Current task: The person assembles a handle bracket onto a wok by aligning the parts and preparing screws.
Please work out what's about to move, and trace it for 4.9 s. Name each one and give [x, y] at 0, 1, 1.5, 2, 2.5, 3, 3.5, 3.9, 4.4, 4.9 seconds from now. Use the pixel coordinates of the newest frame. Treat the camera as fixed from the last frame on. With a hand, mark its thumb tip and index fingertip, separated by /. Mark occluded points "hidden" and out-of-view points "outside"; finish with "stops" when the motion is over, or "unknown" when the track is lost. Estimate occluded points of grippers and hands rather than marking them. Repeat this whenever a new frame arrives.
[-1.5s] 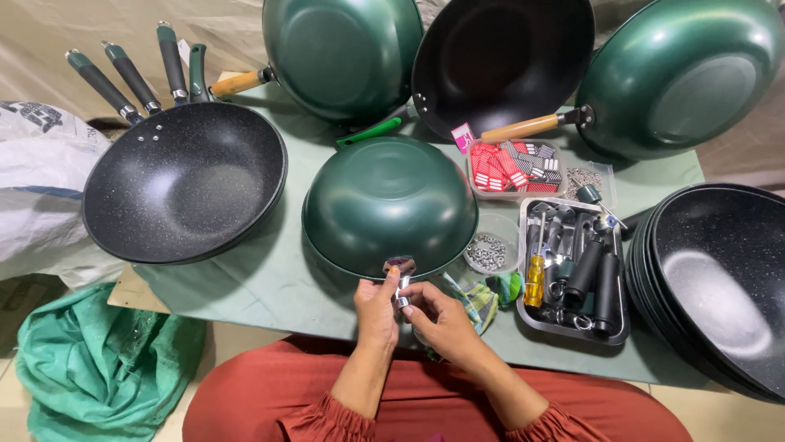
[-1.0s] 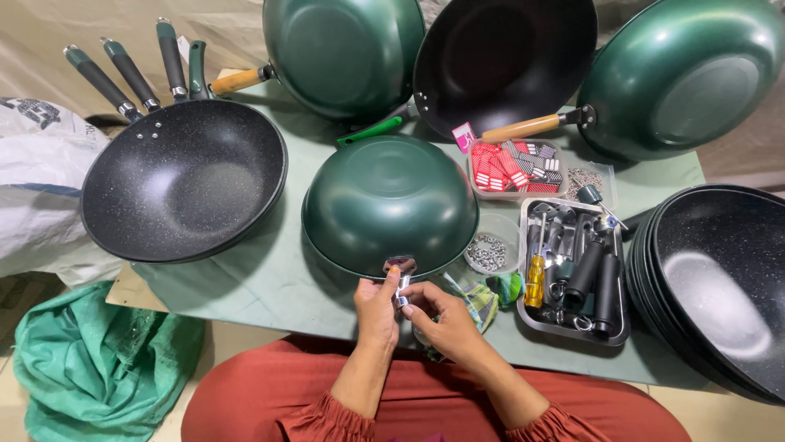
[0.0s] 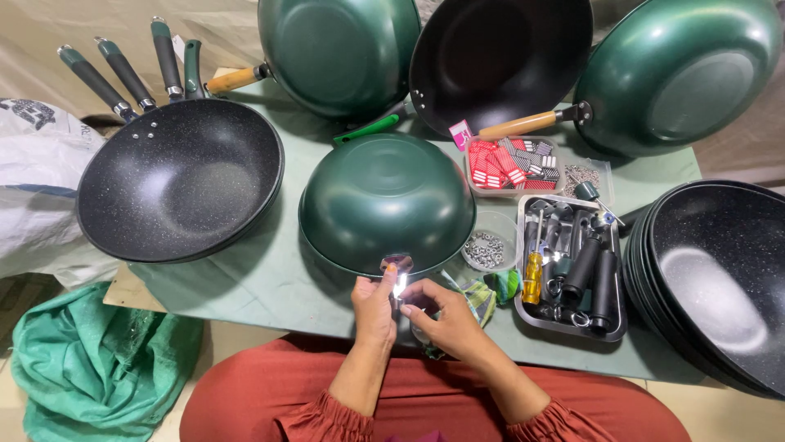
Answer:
chrome handle bracket: [397, 277] [399, 278] [401, 277] [398, 274] [400, 261] [396, 269] [399, 276] stops
right hand: [403, 308]/[401, 296] [477, 243]/[480, 241] [482, 242]/[487, 241] [475, 240]/[477, 238] [452, 295]/[446, 290] [416, 259]/[419, 240] [408, 264]/[410, 233] [415, 271]/[414, 239] [416, 278]/[415, 245] [418, 283]/[416, 248]

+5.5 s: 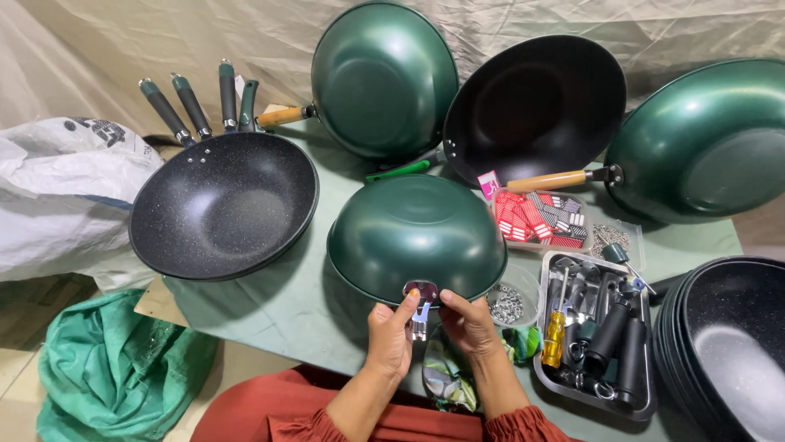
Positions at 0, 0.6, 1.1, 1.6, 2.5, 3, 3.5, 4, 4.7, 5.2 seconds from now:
left hand: [418, 292]/[421, 289] [420, 292]/[425, 296] [416, 289]/[407, 303] [416, 287]/[401, 304] [420, 290]/[403, 308] [422, 291]/[408, 308] [416, 299]/[412, 294] [416, 303]/[411, 293] [417, 307]/[411, 298] [416, 310]/[410, 300]
right hand: [442, 294]/[444, 262] [443, 293]/[446, 263] [440, 290]/[439, 271] [430, 332]/[429, 331] [502, 293]/[505, 284] [499, 310]/[492, 303] [490, 309]/[492, 306] [506, 310]/[505, 304] [489, 312]/[495, 304] [505, 298]/[506, 293]

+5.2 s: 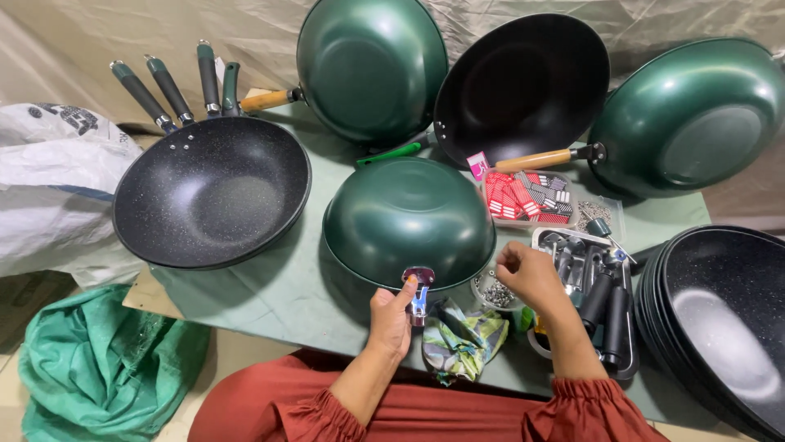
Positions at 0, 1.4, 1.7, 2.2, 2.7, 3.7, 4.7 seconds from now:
small silver nut: [498, 264] [433, 278] stops
right hand: [498, 271]/[499, 266] [435, 283]/[433, 280] [435, 285]/[430, 283] [434, 283]/[430, 281] [436, 283]/[432, 282] [432, 284]/[427, 283] [433, 283]/[434, 285]

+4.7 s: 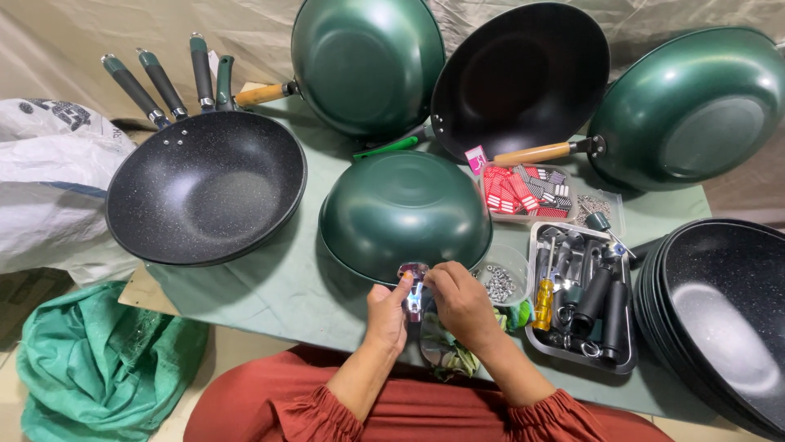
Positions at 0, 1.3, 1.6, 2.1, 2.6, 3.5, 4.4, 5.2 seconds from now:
small silver nut: [423, 273] [427, 275] [426, 273] [427, 276] [442, 271] [427, 272] stops
right hand: [426, 277]/[428, 279] [425, 286]/[426, 284] [424, 285]/[425, 282] [420, 286]/[426, 285] [441, 273]/[442, 269] [430, 276]/[428, 270] stops

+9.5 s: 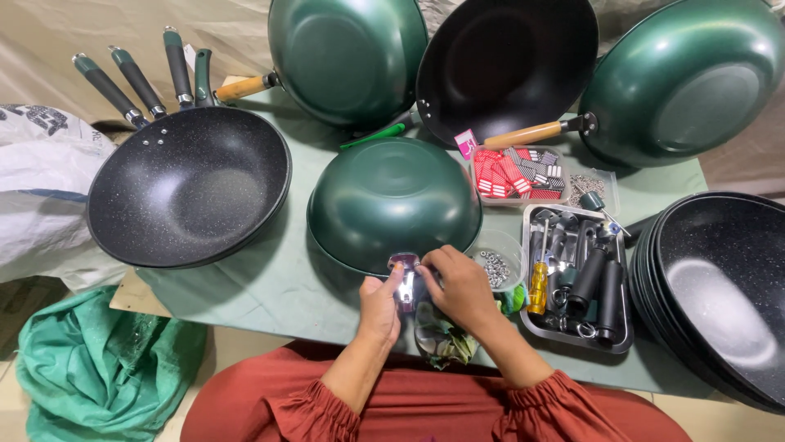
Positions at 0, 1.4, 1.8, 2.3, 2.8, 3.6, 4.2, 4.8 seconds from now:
left hand: [399, 272]/[392, 263] [400, 272]/[395, 262] [397, 271]/[394, 263] [400, 271]/[398, 265] [402, 270]/[400, 266] [403, 270]/[401, 261] [405, 269]/[404, 261] [407, 273]/[396, 285]
right hand: [420, 268]/[426, 266] [485, 264]/[477, 262] [477, 262]/[477, 259] [474, 271]/[481, 263] [514, 247]/[511, 242] [486, 259]/[485, 255] [440, 315]/[439, 307] [409, 280]/[409, 254]

